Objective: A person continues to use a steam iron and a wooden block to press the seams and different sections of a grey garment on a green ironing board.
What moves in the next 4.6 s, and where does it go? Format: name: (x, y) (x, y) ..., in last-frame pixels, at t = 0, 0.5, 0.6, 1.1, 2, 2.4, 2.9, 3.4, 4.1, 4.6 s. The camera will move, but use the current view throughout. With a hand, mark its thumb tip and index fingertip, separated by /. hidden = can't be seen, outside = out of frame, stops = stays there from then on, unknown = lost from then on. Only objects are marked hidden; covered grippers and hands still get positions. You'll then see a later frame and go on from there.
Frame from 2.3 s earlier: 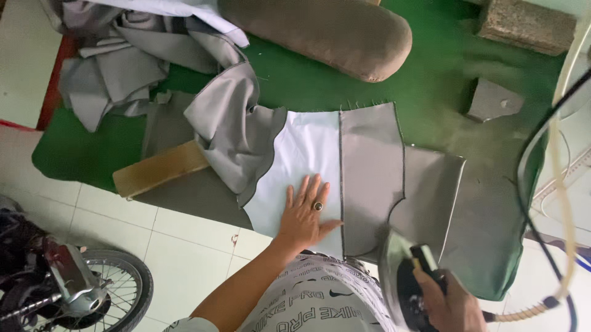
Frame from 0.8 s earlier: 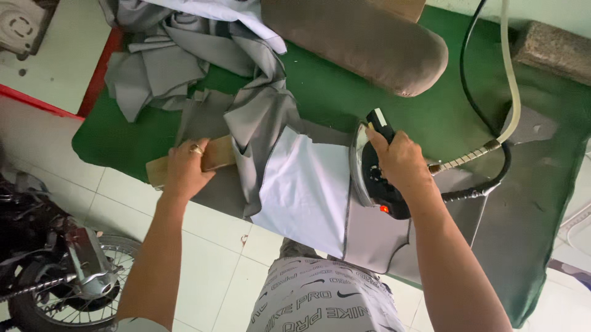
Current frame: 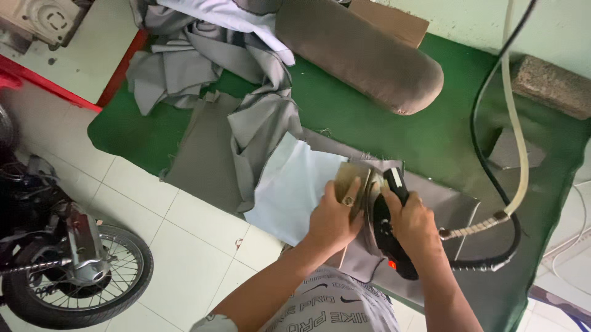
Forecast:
steam iron: (388, 221) (407, 239) (408, 228) (408, 198) (548, 224) (539, 219) (518, 206) (514, 209) stops
wooden pressing block: (345, 207) (354, 175) (354, 185) (376, 231) (385, 197) (382, 185) (375, 185) (360, 207) (362, 211) (367, 209)
left hand: (362, 216)/(356, 183) (368, 178)/(361, 148) (369, 187)/(360, 156) (391, 231)/(376, 200) (400, 195)/(391, 165) (397, 183)/(389, 153) (396, 184)/(386, 155) (381, 209)/(374, 176) (379, 211)/(370, 181) (385, 207)/(375, 176)
right hand: (395, 213)/(385, 196) (402, 218)/(418, 233) (402, 209)/(421, 220) (402, 174)/(423, 186) (547, 249)/(558, 252) (535, 241)/(544, 249) (506, 226)/(520, 233) (562, 287)/outside (583, 295)/(556, 287) unknown

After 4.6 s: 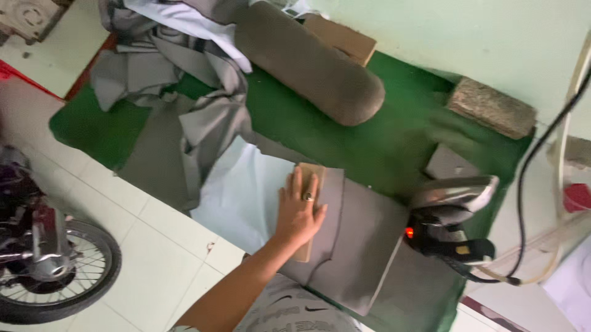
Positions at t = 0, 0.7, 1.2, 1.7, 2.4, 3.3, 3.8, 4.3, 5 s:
wooden pressing block: (306, 210) (316, 210) (330, 127) (297, 122) (297, 122) hidden hidden hidden hidden
grey garment piece with white pocket lining: (229, 166) (229, 166) (237, 160) (246, 164) (244, 190) (227, 121) (260, 114) (278, 143) (284, 136)
left hand: (324, 210)/(316, 179) (272, 195)/(274, 182) (211, 200)/(208, 195) (218, 203)/(218, 197) (206, 199)/(204, 193) (120, 58)/(135, 40) (218, 167)/(222, 166) (232, 202)/(236, 196) (278, 221)/(280, 213)

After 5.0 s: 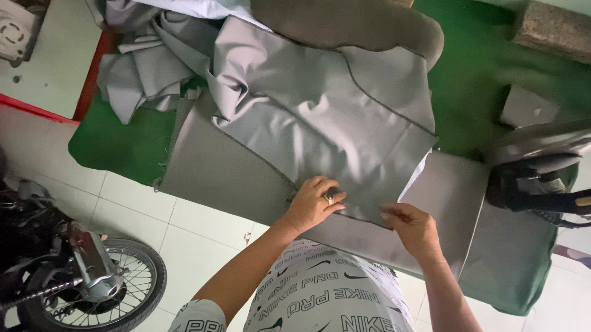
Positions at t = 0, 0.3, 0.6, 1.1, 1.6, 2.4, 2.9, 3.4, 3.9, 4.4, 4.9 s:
grey garment piece with white pocket lining: (328, 115) (327, 115) (327, 115) (329, 112) (324, 97) (324, 126) stops
left hand: (344, 209)/(344, 201) (344, 206)/(344, 201) (346, 198)/(344, 200) (326, 187)/(330, 188) (315, 147)/(316, 143) (330, 237)/(339, 211) (346, 241)/(352, 204) (344, 234)/(350, 203) (359, 246)/(368, 214) (359, 246)/(368, 214) (355, 250)/(367, 212)
right hand: (387, 222)/(386, 212) (383, 217)/(387, 208) (389, 212)/(391, 206) (397, 209)/(395, 206) (413, 165)/(411, 163) (367, 242)/(381, 224) (347, 240)/(360, 212) (347, 237)/(361, 209) (369, 215)/(366, 199) (386, 198)/(392, 174) (380, 248)/(386, 222)

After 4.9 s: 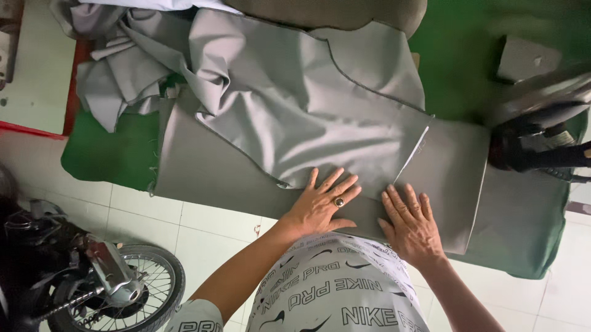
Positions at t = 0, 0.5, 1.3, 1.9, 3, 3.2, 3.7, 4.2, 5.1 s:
steam iron: (539, 131) (539, 131) (539, 131) (539, 131) (539, 131) (539, 131) (539, 131) (545, 127) (417, 240)
left hand: (354, 232)/(362, 192) (363, 227)/(364, 190) (336, 226)/(342, 188) (349, 215)/(354, 193) (365, 231)/(373, 196) (371, 231)/(372, 197) (373, 237)/(380, 199) (374, 235)/(379, 199) (372, 239)/(375, 191)
right hand: (380, 226)/(383, 199) (377, 226)/(383, 201) (374, 228)/(372, 198) (373, 228)/(370, 198) (380, 229)/(383, 202) (381, 229)/(385, 203) (381, 229)/(384, 204) (539, 141)/(549, 152) (411, 244)/(429, 254)

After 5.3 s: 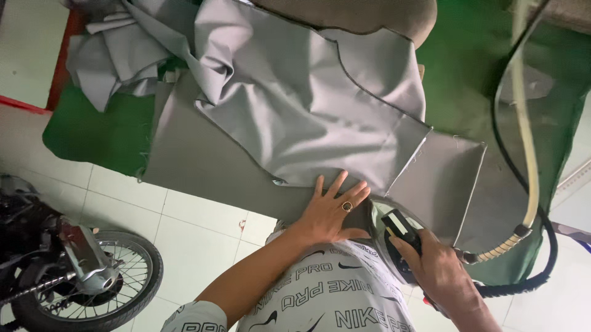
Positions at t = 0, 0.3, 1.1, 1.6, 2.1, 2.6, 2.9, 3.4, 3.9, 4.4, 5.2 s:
steam iron: (404, 242) (395, 235) (373, 219) (376, 223) (352, 208) (356, 213) (373, 225) (396, 239) (398, 233) (339, 203) (388, 220)
left hand: (366, 241)/(369, 193) (363, 236)/(355, 181) (343, 233)/(335, 181) (342, 232)/(332, 178) (333, 220)/(315, 170) (335, 226)/(323, 177) (337, 228)/(330, 182) (337, 230)/(337, 188) (338, 230)/(337, 189) (324, 220)/(313, 171) (377, 88)/(407, 64)
right hand: (397, 247)/(416, 257) (389, 241)/(412, 247) (355, 222)/(389, 231) (362, 228)/(394, 233) (336, 216)/(374, 223) (344, 218)/(378, 224) (363, 226)/(391, 228) (387, 240)/(415, 244) (390, 237)/(415, 241) (321, 205)/(359, 218) (368, 225)/(396, 239)

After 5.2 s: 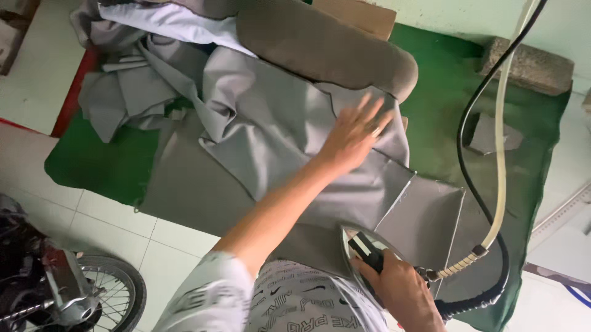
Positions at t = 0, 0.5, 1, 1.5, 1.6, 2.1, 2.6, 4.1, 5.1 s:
steam iron: (374, 261) (385, 267) (392, 273) (396, 276) (394, 277) (404, 285) (428, 297) (504, 207) (487, 158)
wooden pressing block: hidden (397, 130) (384, 79) (316, 225) (308, 216) (328, 222) (342, 226) (344, 228) (335, 226)
left hand: (365, 135)/(391, 118) (399, 126)/(392, 131) (377, 110)/(372, 73) (350, 260)/(367, 222) (335, 252)/(362, 224) (357, 267)/(369, 225) (373, 269)/(384, 228) (377, 270)/(384, 228) (369, 266)/(374, 224)
right hand: (356, 264)/(382, 279) (367, 268)/(393, 282) (377, 276)/(402, 286) (382, 278)/(407, 287) (383, 281)/(407, 294) (391, 289)/(413, 294) (416, 297)/(435, 301) (515, 183)/(520, 214) (483, 187)/(495, 170)

